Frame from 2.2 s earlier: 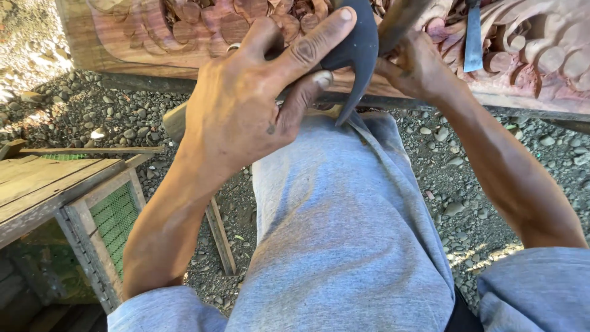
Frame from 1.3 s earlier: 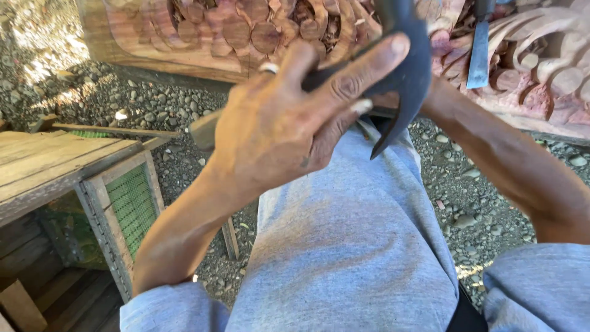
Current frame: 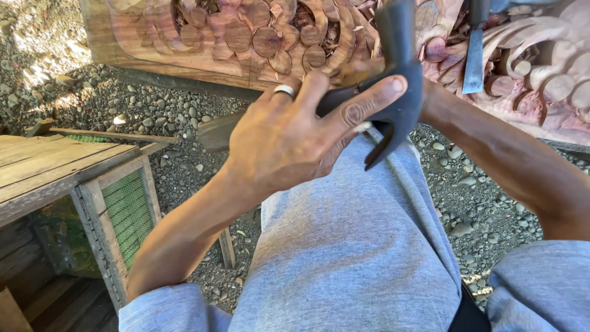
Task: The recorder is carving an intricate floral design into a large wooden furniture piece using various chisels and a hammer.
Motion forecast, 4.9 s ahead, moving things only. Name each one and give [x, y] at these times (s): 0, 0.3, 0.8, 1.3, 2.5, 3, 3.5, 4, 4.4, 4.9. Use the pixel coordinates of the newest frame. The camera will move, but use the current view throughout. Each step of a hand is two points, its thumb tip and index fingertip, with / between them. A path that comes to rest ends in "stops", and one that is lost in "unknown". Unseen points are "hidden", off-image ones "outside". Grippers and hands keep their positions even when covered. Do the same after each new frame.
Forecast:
black claw hammer: [350, 98] [346, 83] [352, 59] [330, 81] [293, 93] [224, 53] outside outside stops
gouge with dark wooden handle: hidden hidden hidden [416, 28] [403, 17] outside hidden hidden hidden outside
wide flat chisel with wooden handle: [477, 32] [477, 32] [477, 32] [477, 32] [477, 32] [477, 32] [488, 2] [511, 31] [453, 92] outside
left hand: [354, 123]/[394, 91] [360, 113]/[403, 64] [360, 101]/[387, 51] [336, 121]/[355, 67] [314, 101]/[326, 41] [227, 37]/outside outside [329, 122]/[336, 86] [322, 110]/[320, 79] [308, 85]/[312, 70]
right hand: [355, 99]/[349, 86] [355, 93]/[346, 74] [350, 95]/[341, 76] [380, 85]/[378, 64] [385, 64]/[386, 57] outside [484, 22]/[501, 13] [506, 44]/[498, 54] [455, 94]/[437, 98] [486, 1]/outside

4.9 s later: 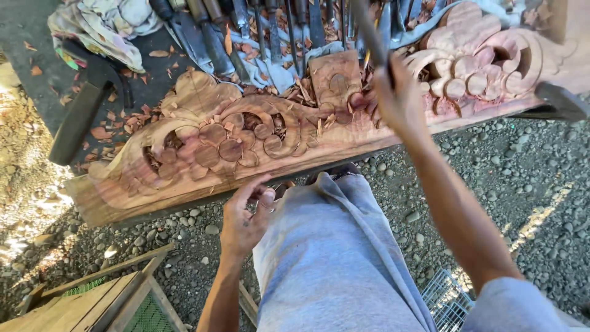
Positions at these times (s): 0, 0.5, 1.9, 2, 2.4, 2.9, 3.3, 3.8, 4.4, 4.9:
black claw hammer: [88, 100] [88, 100] [218, 246] [218, 252] [229, 241] [191, 276] [283, 192] [292, 152] [300, 150] [298, 137]
wide flat chisel with wooden handle: [376, 46] outside outside stops
short chisel with brown handle: hidden hidden outside outside [332, 112] [279, 154] hidden hidden hidden hidden
left hand: [274, 193]/[271, 177] [133, 123]/[88, 100] [237, 231]/[233, 240] [238, 233]/[230, 244] [244, 232]/[247, 245] [232, 283]/[232, 295] [264, 282]/[248, 275] [279, 213]/[251, 197] [282, 218]/[253, 206] [272, 201]/[247, 184]
right hand: [379, 74]/[374, 68] [382, 29]/[385, 1] [427, 16]/[431, 18] [432, 11]/[433, 16] [319, 141]/[321, 132] [283, 162]/[282, 148] [283, 161]/[278, 148] [288, 149]/[282, 136] [301, 137]/[296, 125] [304, 146]/[298, 132]

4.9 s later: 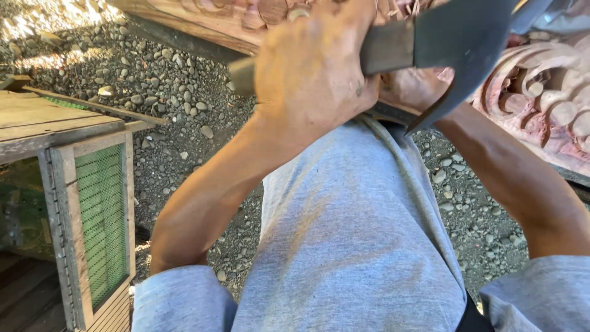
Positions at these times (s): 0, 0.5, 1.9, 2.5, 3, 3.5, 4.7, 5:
black claw hammer: [396, 44] [396, 49] [374, 62] [321, 46] [325, 48] stops
short chisel with brown handle: hidden hidden [530, 50] outside outside stops
left hand: [360, 61]/[358, 16] [365, 68]/[358, 14] [362, 83]/[356, 57] [332, 61]/[310, 37] [337, 61]/[312, 49] [335, 62]/[311, 48] [338, 59]/[315, 46] [339, 59]/[316, 46]
right hand: [372, 81]/[378, 62] [366, 76]/[374, 52] [492, 64]/[517, 54] outside outside outside outside outside

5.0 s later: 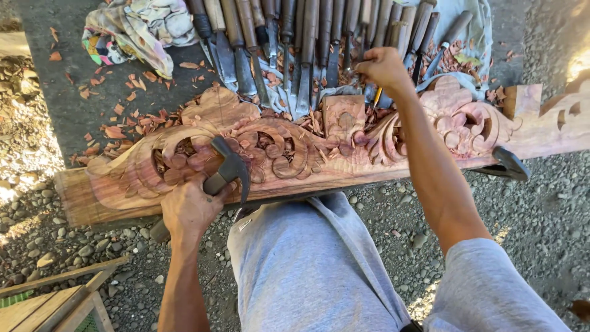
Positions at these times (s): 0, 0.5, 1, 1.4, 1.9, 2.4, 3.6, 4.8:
black claw hammer: [218, 181] [224, 172] [221, 177] [246, 185] [302, 194] [349, 184] [350, 200] [344, 182]
narrow chisel with light wooden handle: [362, 35] [351, 124] [350, 161] [345, 166] hidden hidden hidden hidden
left hand: [232, 188]/[209, 184] [239, 181]/[209, 182] [234, 195]/[209, 192] [255, 217]/[233, 200] [293, 226]/[277, 204] [332, 206]/[318, 186] [290, 198]/[286, 194] [284, 190]/[277, 182]
right hand: [361, 69]/[361, 65] [315, 159]/[318, 154] [309, 172]/[311, 170] [309, 169]/[316, 167] [315, 179]/[313, 167] [318, 191]/[319, 173] [322, 184]/[314, 171] [308, 192]/[308, 179]

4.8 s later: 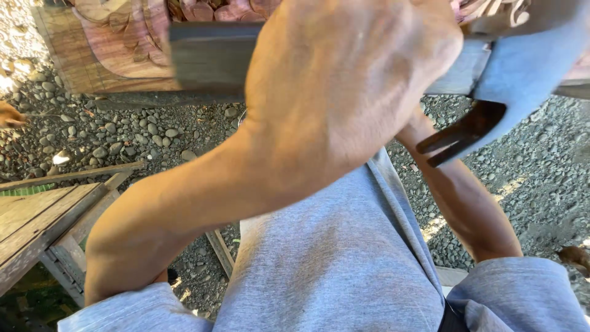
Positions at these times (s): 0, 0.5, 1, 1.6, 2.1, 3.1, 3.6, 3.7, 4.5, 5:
black claw hammer: [456, 65] [268, 52] [168, 16] outside outside hidden hidden hidden hidden hidden
wide flat chisel with wooden handle: hidden hidden outside outside outside [337, 139] [335, 148] [334, 150] [313, 139] [328, 154]
narrow chisel with light wooden handle: hidden [566, 6] outside outside hidden hidden hidden hidden hidden hidden
left hand: [380, 57]/[380, 35] [319, 69]/[295, 45] [219, 11]/outside outside [331, 117]/[342, 90] [339, 168]/[325, 156] [336, 176]/[329, 166] [334, 178]/[327, 169] [310, 170]/[304, 159] [327, 184]/[320, 172]
right hand: [355, 107]/[360, 89] [463, 42]/[469, 33] outside outside unknown

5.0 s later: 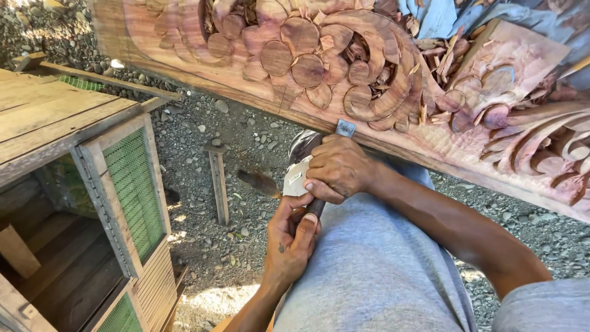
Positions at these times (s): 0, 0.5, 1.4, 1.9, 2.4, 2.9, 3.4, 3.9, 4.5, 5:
wide flat chisel with wooden handle: [318, 201] [270, 163] [278, 202] [327, 225] [335, 213] [326, 207] [314, 194] [298, 167] [332, 210] [329, 198]
left hand: [311, 215]/[312, 199] [264, 167]/[274, 153] [266, 206]/[278, 187] [340, 298]/[345, 229] [341, 264]/[350, 219] [326, 253]/[338, 216] [314, 242]/[332, 203] [285, 221]/[310, 188] [337, 261]/[349, 215] [327, 251]/[340, 214]
right hand: [308, 186]/[327, 181] [278, 140]/[291, 146] [302, 156]/[307, 156] [323, 202]/[339, 196] [328, 186]/[343, 188] [320, 186]/[337, 182] [319, 166]/[333, 167] [311, 158]/[321, 159] [327, 186]/[342, 184] [324, 181]/[333, 177]

